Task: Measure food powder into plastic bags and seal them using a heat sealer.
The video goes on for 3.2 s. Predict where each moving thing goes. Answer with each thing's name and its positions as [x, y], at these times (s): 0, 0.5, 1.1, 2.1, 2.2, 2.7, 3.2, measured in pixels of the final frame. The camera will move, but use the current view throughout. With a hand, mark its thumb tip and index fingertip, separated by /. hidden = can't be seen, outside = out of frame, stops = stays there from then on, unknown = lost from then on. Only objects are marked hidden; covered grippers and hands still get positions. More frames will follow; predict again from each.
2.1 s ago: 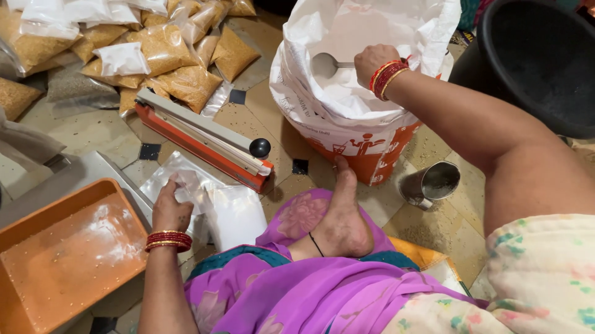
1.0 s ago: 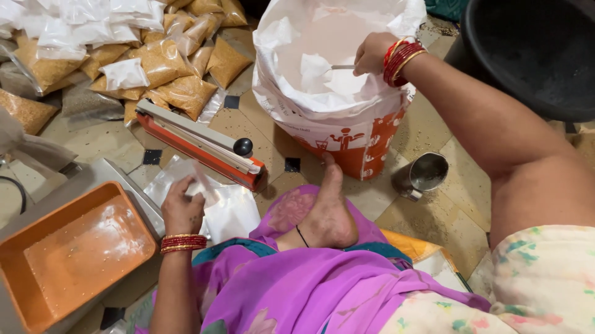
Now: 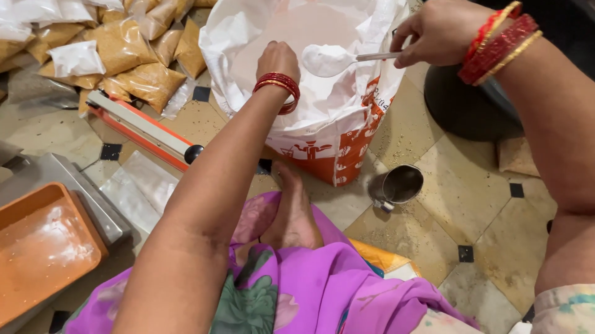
metal spoon: [350, 58] [321, 64] [293, 69] hidden hidden hidden [302, 67]
left hand: [286, 60]/[286, 58] [298, 60]/[294, 45] [268, 43]/[270, 16] [272, 54]/[274, 35] [279, 56]/[281, 44] [286, 50]/[287, 43] [279, 18]/[277, 11]
right hand: [398, 64]/[398, 49] [340, 59]/[336, 44] [323, 47]/[323, 41] unknown

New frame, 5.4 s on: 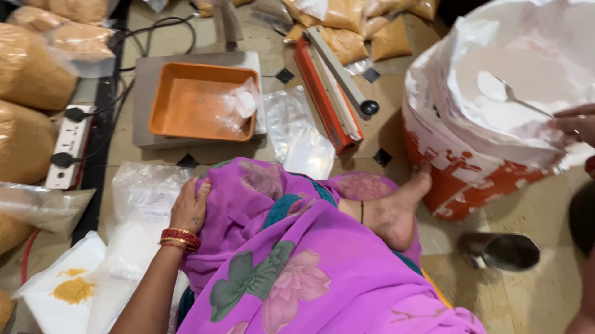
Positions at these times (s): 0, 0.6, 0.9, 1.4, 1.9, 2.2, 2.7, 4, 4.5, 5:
metal spoon: [511, 96] [546, 84] [389, 85] [262, 100] [268, 87] [304, 84] [535, 80] hidden hidden hidden
small clear plastic bag: [244, 100] [244, 100] [244, 100] [244, 100] [244, 100] [244, 100] [244, 100] [271, 110] [313, 151] [311, 155]
left hand: [206, 184]/[196, 178] [217, 229]/[205, 236] [222, 220]/[208, 230] [227, 222]/[212, 231] [227, 221]/[212, 223] [226, 218]/[212, 223] [225, 211]/[213, 218] [262, 119]/[255, 115] [301, 159]/[298, 158] [304, 161]/[300, 158]
right hand: [567, 117]/[568, 116] outside [450, 90]/[454, 79] [292, 94]/[295, 92] [301, 85]/[308, 86] [350, 90]/[356, 80] [562, 104]/[566, 106] [327, 136]/[324, 120] [324, 146]/[332, 144] [318, 168]/[312, 161]

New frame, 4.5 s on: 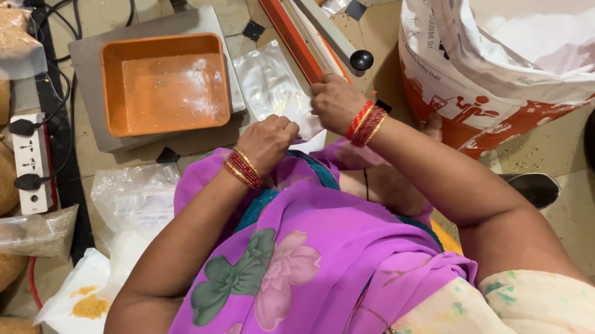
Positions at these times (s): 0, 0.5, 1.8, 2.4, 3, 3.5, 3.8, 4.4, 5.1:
small clear plastic bag: [303, 122] [302, 128] [310, 91] [314, 81] [308, 75] [309, 71] stops
orange and grey heat sealer: [311, 37] [311, 37] [311, 37] [311, 37] [299, 41] [299, 40] [296, 38] [293, 35] [297, 27]
left hand: [292, 135]/[287, 134] [295, 138]/[289, 135] [297, 72]/[291, 59] [297, 73]/[299, 86] [297, 61]/[297, 74] [291, 58]/[295, 71] [302, 60]/[298, 67] [305, 67]/[298, 70] [305, 69]/[299, 72]
right hand: [314, 114]/[323, 111] [312, 144]/[304, 137] [327, 86]/[329, 84] [333, 72]/[341, 84] [336, 52]/[339, 41] [331, 56]/[341, 55] [333, 52]/[341, 55] [331, 51]/[341, 56] [331, 86]/[325, 92]

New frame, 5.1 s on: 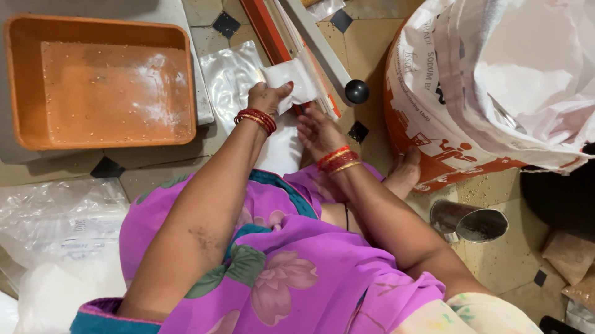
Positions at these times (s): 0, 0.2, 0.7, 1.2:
small clear plastic bag: [292, 82] [288, 86] [278, 101] [284, 96]
left hand: [292, 84]/[284, 84] [285, 96]/[270, 89] [278, 115]/[272, 106] [283, 111]/[278, 97]
right hand: [316, 105]/[308, 110] [297, 96]/[287, 99] [281, 113]/[281, 104] [285, 109]/[286, 96]

